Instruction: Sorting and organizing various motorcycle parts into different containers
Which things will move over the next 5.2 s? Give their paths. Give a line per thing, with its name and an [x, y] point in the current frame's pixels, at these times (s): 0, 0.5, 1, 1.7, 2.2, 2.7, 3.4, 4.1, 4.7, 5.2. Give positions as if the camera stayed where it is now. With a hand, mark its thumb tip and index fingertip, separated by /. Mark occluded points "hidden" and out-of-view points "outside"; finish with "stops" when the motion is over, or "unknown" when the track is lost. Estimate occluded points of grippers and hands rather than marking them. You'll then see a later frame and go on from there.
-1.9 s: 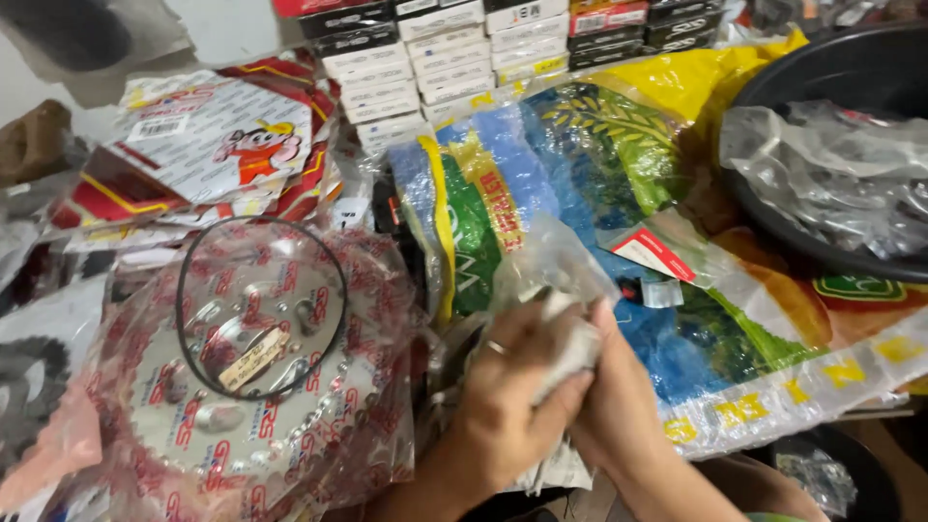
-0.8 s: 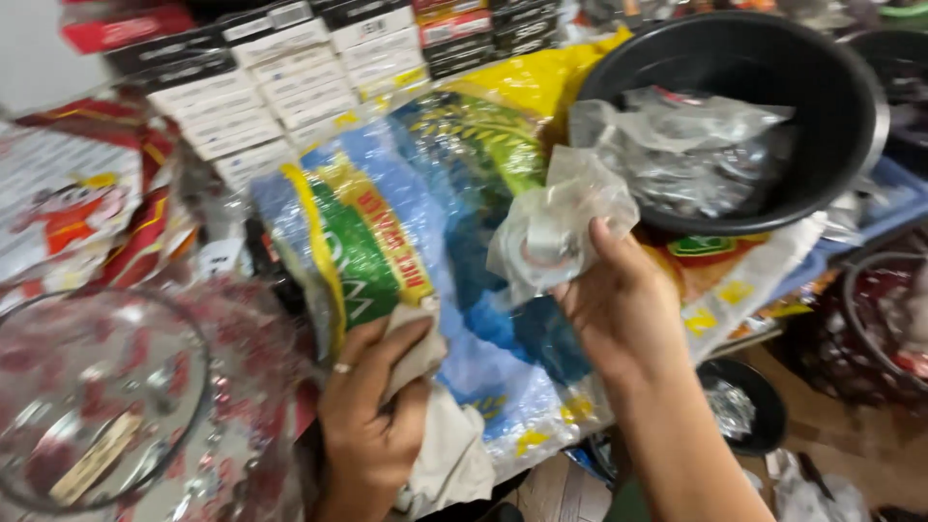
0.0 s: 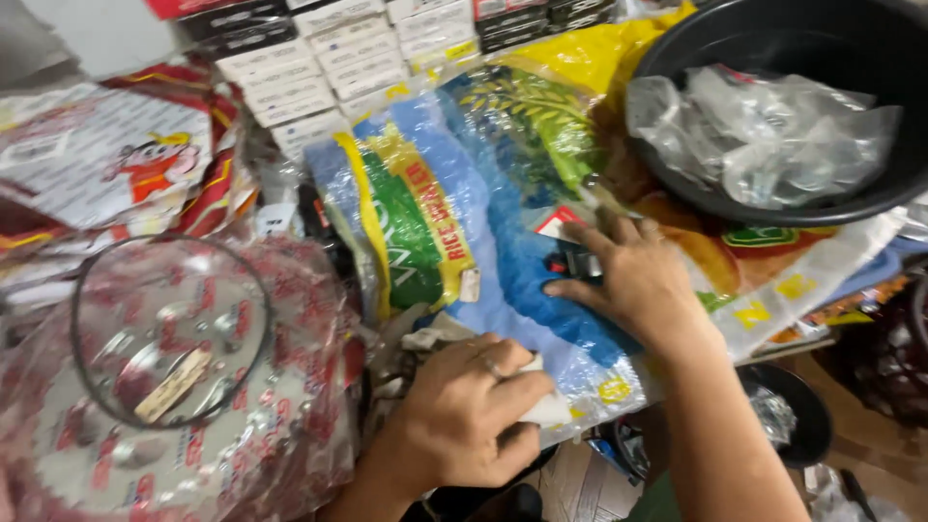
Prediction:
off-white cloth rag: [471, 370] [449, 371] [483, 381] [466, 398] [510, 387] outside [886, 331] [503, 403] [478, 418] [553, 412]
clear packet with red label: [563, 225] [560, 250] [496, 277] [461, 266] [470, 248] [470, 248] [470, 248] [470, 248] [470, 248] [483, 272]
small black and red switch: [558, 265] [590, 254] [534, 294] [524, 263] [899, 254] outside hidden hidden hidden hidden
small silver metal piece: [565, 280] [565, 280] [565, 280] [565, 280] [565, 280] [565, 280] [565, 280] [565, 280] [467, 316] hidden
left hand: [535, 416]/[548, 386] [556, 453]/[559, 420] [479, 363]/[470, 309] [462, 348]/[444, 304] [531, 413]/[533, 379] outside [862, 328]/[886, 256] [549, 424]/[562, 397] [554, 441]/[556, 434] [557, 418]/[566, 361]
right hand: [555, 291]/[576, 224] [580, 273]/[595, 246] [496, 317]/[517, 271] [504, 301]/[517, 263] [547, 374]/[540, 346] outside [907, 293]/[904, 283] [654, 191]/[642, 170] [550, 338]/[530, 318] [540, 321]/[544, 314]

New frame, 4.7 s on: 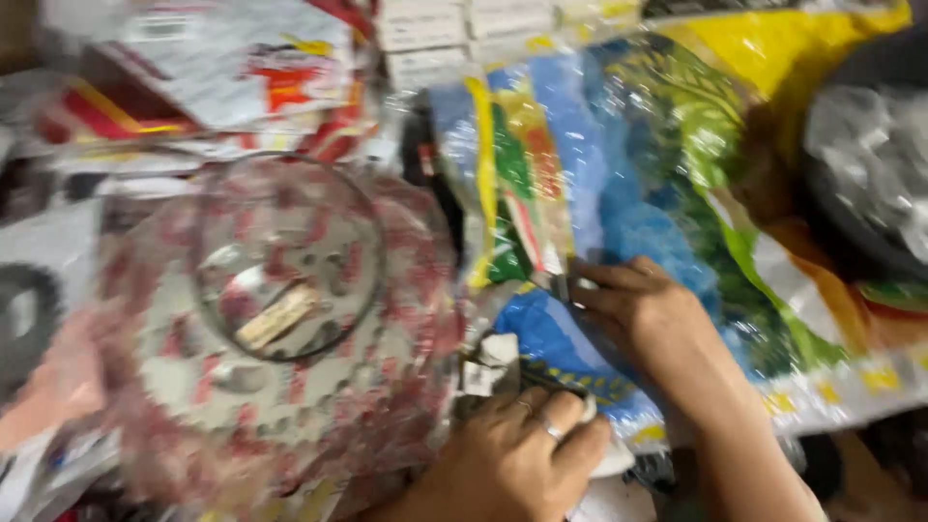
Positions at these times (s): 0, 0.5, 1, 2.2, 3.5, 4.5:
off-white cloth rag: [515, 391] [595, 400] [587, 385] [554, 400] [500, 382] [509, 364]
clear packet with red label: [529, 235] [539, 247] [555, 238] [552, 235] [546, 225] [921, 109]
small silver metal piece: [566, 286] hidden hidden [670, 309] hidden hidden
left hand: [589, 429]/[594, 422] [595, 407]/[621, 352] [605, 341]/[617, 288] [556, 330]/[573, 279] [623, 492]/[623, 470] [607, 450]/[641, 424]
right hand: [591, 327]/[574, 303] [586, 308]/[592, 301] [597, 329]/[588, 300] [686, 328]/[709, 317] [571, 290]/[559, 252] outside

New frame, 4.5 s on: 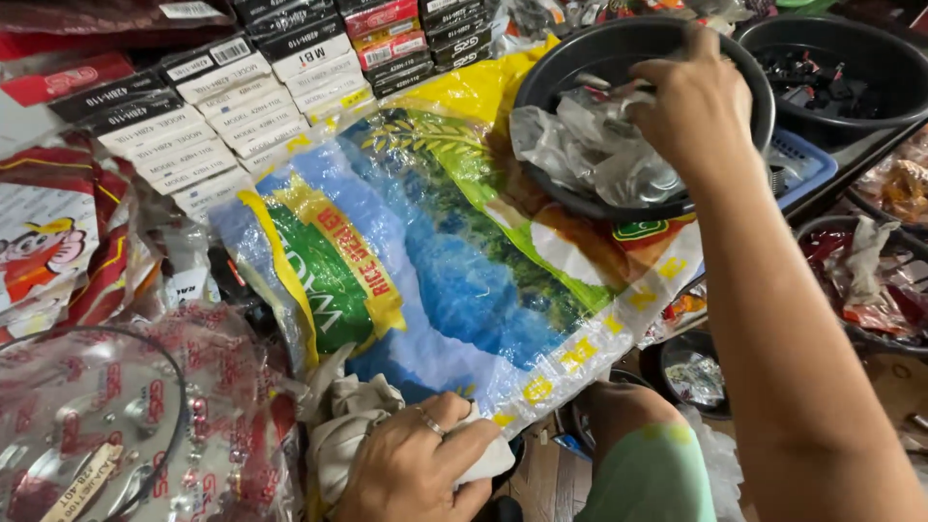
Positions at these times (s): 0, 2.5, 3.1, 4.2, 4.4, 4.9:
off-white cloth rag: [362, 428] hidden [891, 105] outside outside [663, 271]
clear packet with red label: [616, 94] outside outside outside hidden hidden
black basin of bagged parts: [645, 119] [837, 150] outside outside stops
black basin of small black switches: [826, 75] [826, 75] [855, 33] [816, 92] [841, 76] [905, 3]
left hand: [478, 464]/[491, 429] [772, 133]/[786, 117] outside/[906, 65] outside outside/[898, 13] [539, 428]/[462, 370]
right hand: [639, 110]/[634, 74] [831, 330]/[817, 333] outside [915, 126]/[906, 136] outside [792, 219]/[763, 252]

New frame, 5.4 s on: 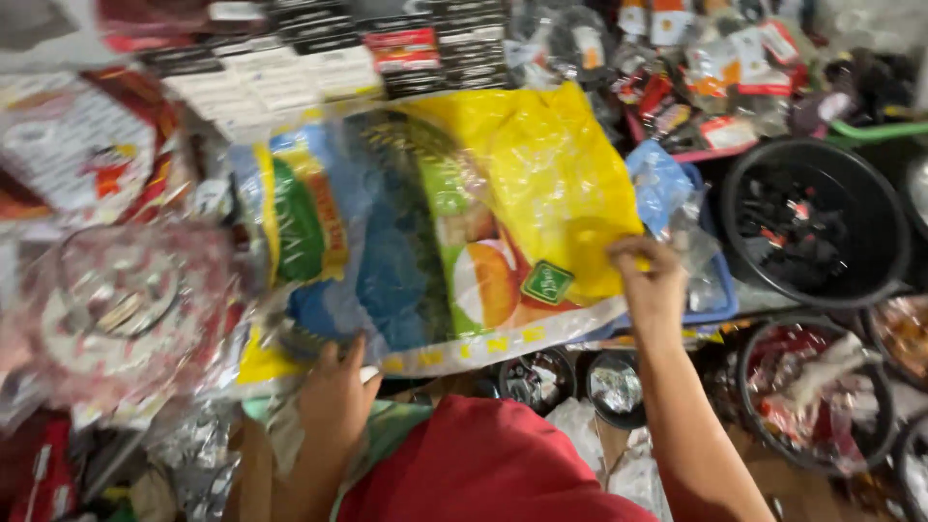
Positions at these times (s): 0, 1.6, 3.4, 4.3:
off-white cloth rag: [362, 380] [511, 198] [260, 414] [249, 417]
colourful printed rice sack: [435, 239] [819, 169] [523, 220] [523, 220]
left hand: [373, 377]/[358, 337] [533, 195]/[542, 172] [269, 399]/[260, 387] [267, 400]/[260, 378]
right hand: [621, 260]/[611, 251] outside unknown

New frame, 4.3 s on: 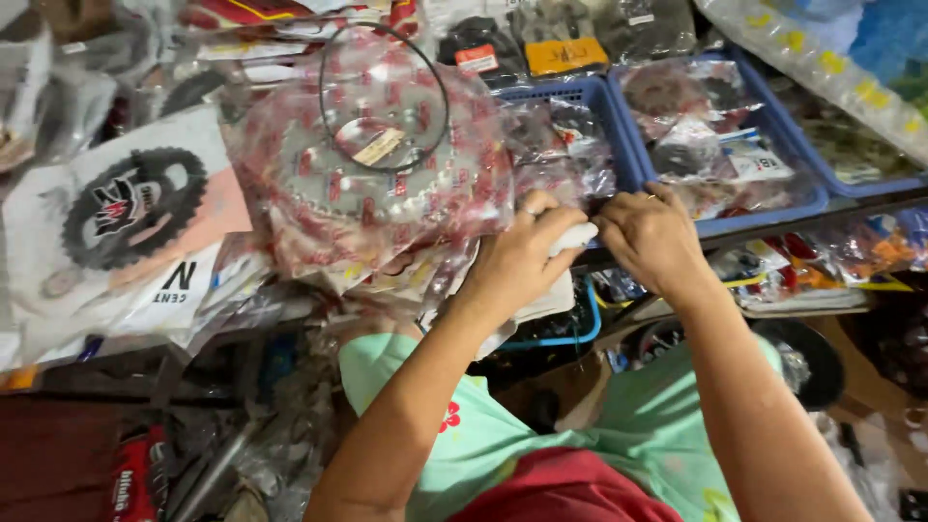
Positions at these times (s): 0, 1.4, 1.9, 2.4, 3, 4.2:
off-white cloth rag: [551, 276] [582, 269] [522, 362] [463, 372] [445, 363] [458, 341]
large sprocket in red-printed bag: [370, 152] [370, 152] [370, 152] [397, 153] [353, 137] [418, 123]
blue plastic basket: [566, 152] [582, 141] stops
left hand: [577, 249]/[578, 214] [573, 263]/[585, 253] [524, 369]/[534, 335] [430, 324]/[435, 306] [427, 342]/[426, 326] [476, 347]/[476, 326]
right hand: [597, 225]/[607, 227] [787, 149]/[786, 133] [589, 167]/[580, 126] [483, 172]/[510, 105] [446, 148]/[456, 55] [68, 53]/[73, 67]

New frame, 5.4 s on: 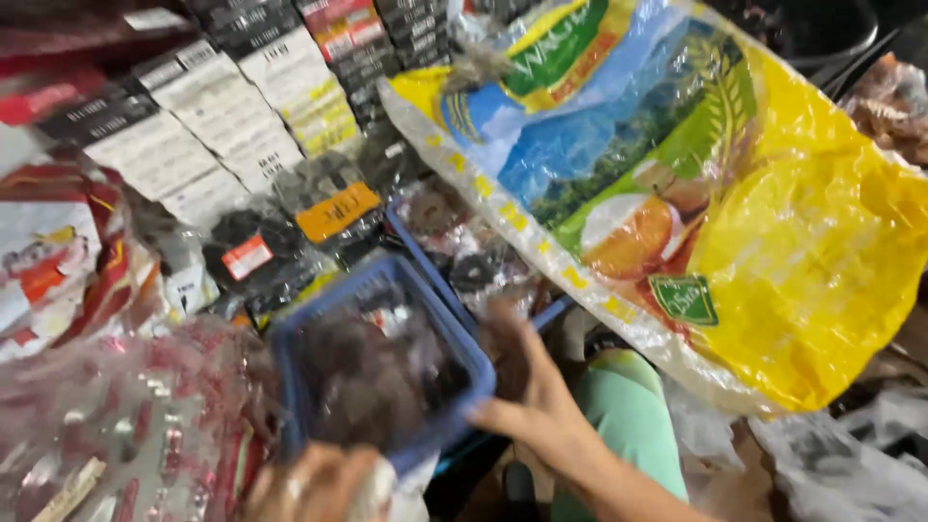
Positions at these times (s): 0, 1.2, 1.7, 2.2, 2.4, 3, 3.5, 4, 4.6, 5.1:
off-white cloth rag: [380, 490] hidden [500, 312] [479, 390] [435, 408] outside outside [457, 405] [482, 416] [461, 390]
colourful printed rice sack: [674, 188] [674, 188] [674, 188] [674, 188] [674, 188] [674, 188] [674, 188] [709, 170] [675, 264] [669, 260]
blue plastic basket: [380, 362] [631, 320] outside [560, 14] [599, 7] [322, 408] [316, 413] [343, 363] stops
bunch of small sprockets, some bagged: [374, 370] [571, 310] outside [562, 148] stops
left hand: [373, 507]/[368, 478] [584, 458]/[554, 476] [506, 275]/[478, 252] [484, 374]/[475, 362] [451, 388]/[436, 378] outside outside [499, 375]/[494, 348] [486, 416]/[482, 396] [463, 341]/[463, 293]
right hand: [471, 419]/[482, 309] [778, 412]/[722, 316] [681, 122]/[722, 6] [618, 111]/[584, 55] [680, 55]/[692, 27] [483, 318]/[472, 276] [491, 304]/[483, 282] [538, 249]/[546, 241] [527, 346]/[513, 328] [666, 155]/[656, 139]

